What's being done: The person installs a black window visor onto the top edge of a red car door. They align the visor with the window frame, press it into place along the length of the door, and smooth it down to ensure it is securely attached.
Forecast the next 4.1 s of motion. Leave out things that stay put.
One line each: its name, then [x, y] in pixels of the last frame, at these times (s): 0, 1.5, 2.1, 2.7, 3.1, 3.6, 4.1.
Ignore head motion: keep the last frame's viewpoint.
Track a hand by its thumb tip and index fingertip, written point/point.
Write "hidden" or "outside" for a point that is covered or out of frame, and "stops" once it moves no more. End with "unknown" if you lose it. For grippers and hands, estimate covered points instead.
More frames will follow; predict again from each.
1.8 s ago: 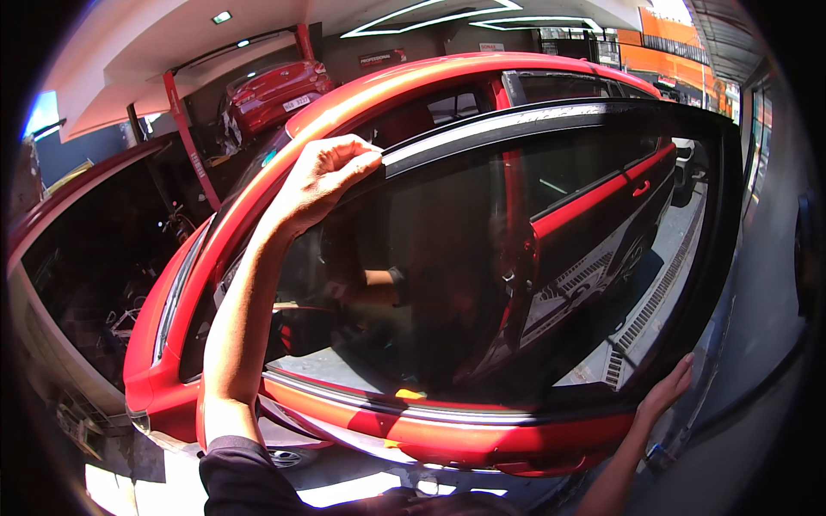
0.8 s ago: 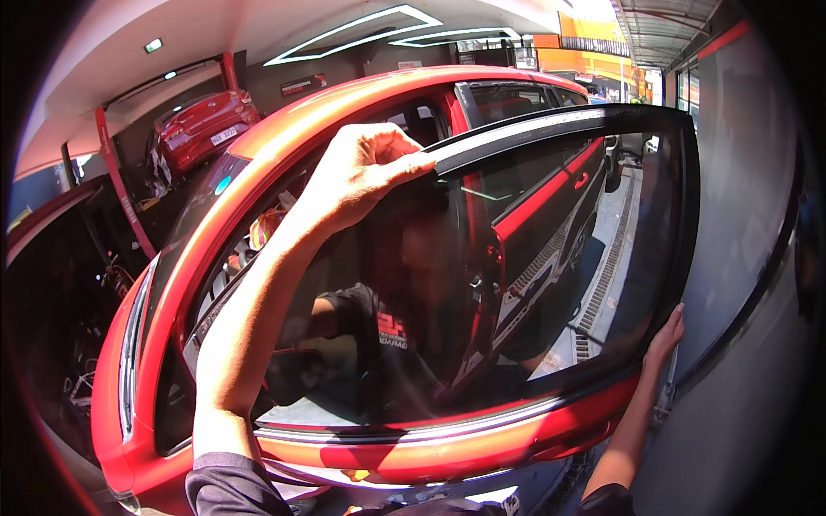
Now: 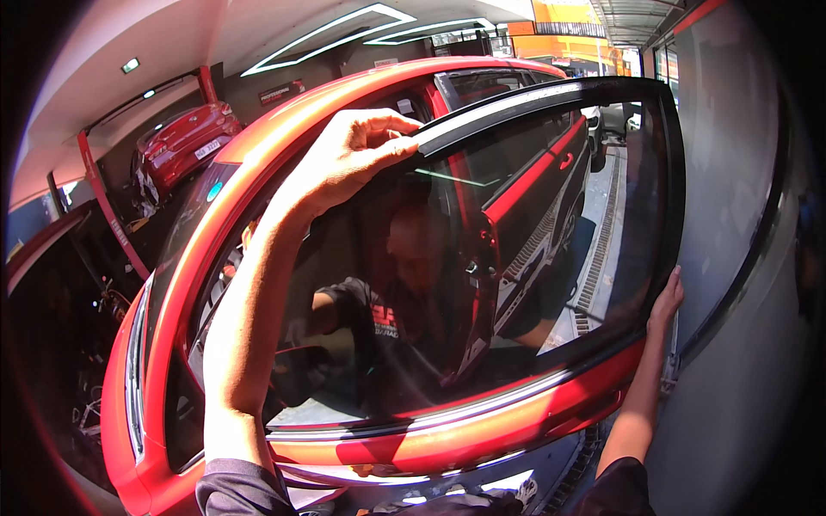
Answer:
red car door with tinted window: [458, 316] [463, 317] [468, 320] [461, 314] [467, 317] [495, 305] [511, 294]
left hand: [420, 140]/[419, 135] [417, 137]/[413, 132] [417, 127]/[411, 128] [407, 72]/[391, 76] [560, 416]/[545, 414] [423, 143]/[424, 119] [419, 131]/[417, 135]

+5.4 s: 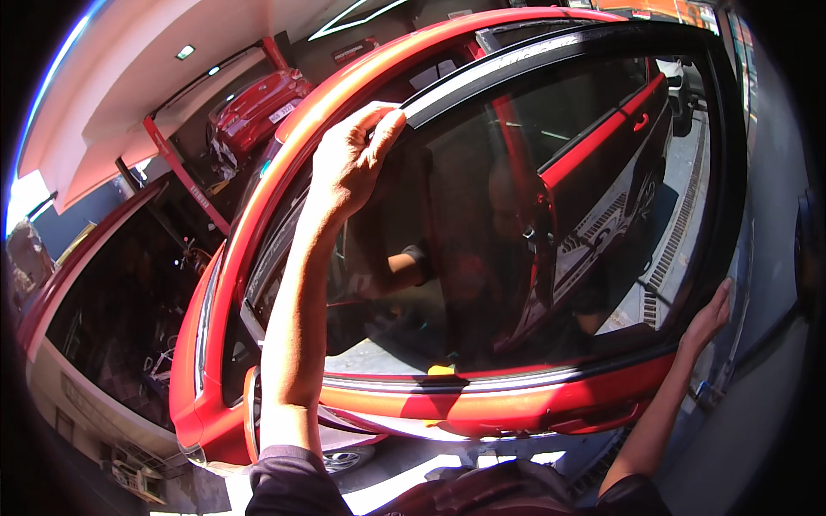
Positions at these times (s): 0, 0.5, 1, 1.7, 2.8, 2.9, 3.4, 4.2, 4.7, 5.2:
red car door with tinted window: [503, 284] [500, 282] [499, 290] [488, 302] [506, 300] [502, 300] [494, 303] [494, 307] [500, 309] [518, 306]
left hand: [398, 111]/[395, 122] [399, 104]/[394, 128] [383, 100]/[385, 128] [368, 143]/[374, 134] [368, 143]/[370, 133] [369, 142]/[373, 134] [365, 138]/[365, 129] [374, 132]/[371, 126] [376, 127]/[374, 121] [425, 104]/[416, 98]
right hand: [727, 283]/[726, 278] [728, 284]/[724, 277] [654, 173]/[658, 143] [424, 107]/[460, 91] [419, 101]/[428, 93] [421, 103]/[428, 93] [415, 106]/[417, 92] [420, 100]/[425, 89] [425, 83]/[429, 76] outside/[423, 44]

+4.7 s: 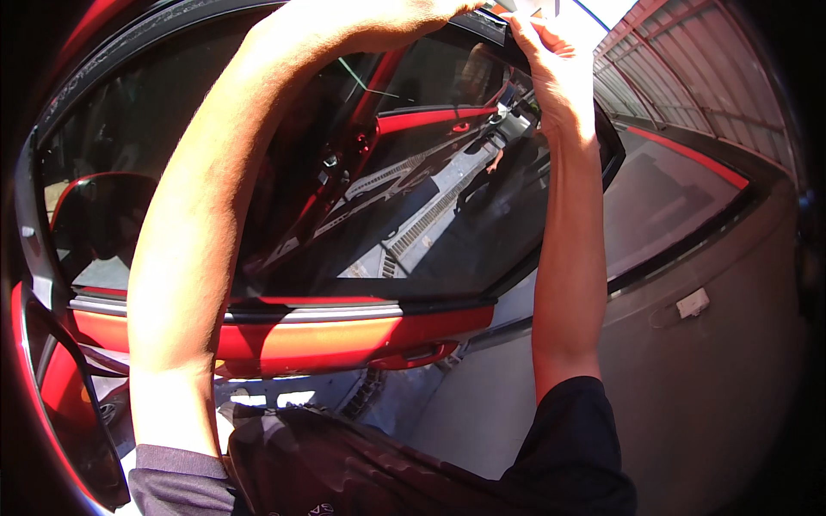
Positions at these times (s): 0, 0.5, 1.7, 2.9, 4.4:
red car door with tinted window: [323, 232] [349, 234] [361, 221] [380, 232] [395, 303]
left hand: [466, 3]/outside [492, 28]/[473, 12] outside outside [386, 415]/[385, 411]
right hand: [521, 25]/[507, 17] [658, 114]/[614, 59] [412, 395]/[408, 394] [382, 400]/[379, 401] [437, 427]/[431, 424]

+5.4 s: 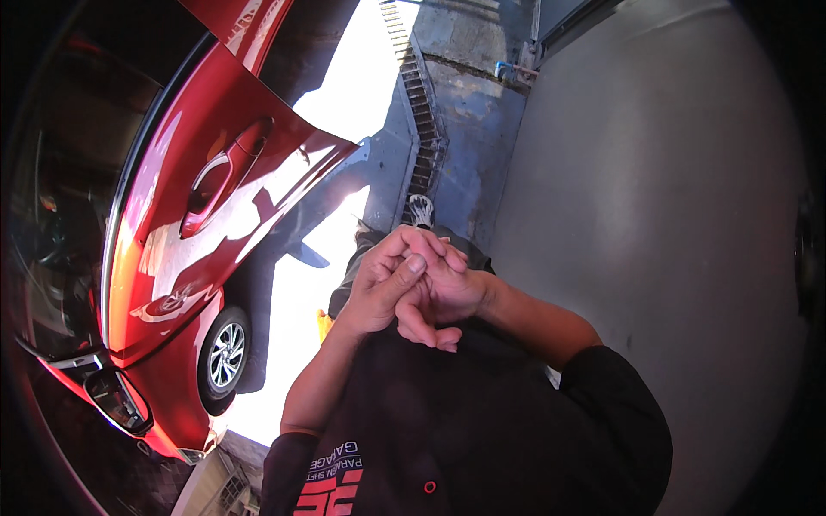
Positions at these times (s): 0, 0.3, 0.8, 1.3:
left hand: [422, 254]/[442, 249] [423, 245]/[438, 243] [343, 214]/[462, 268] [379, 220]/[437, 336]
right hand: [422, 229]/[433, 344] [427, 218]/[437, 328] [453, 166]/[441, 159] [391, 261]/[380, 253]

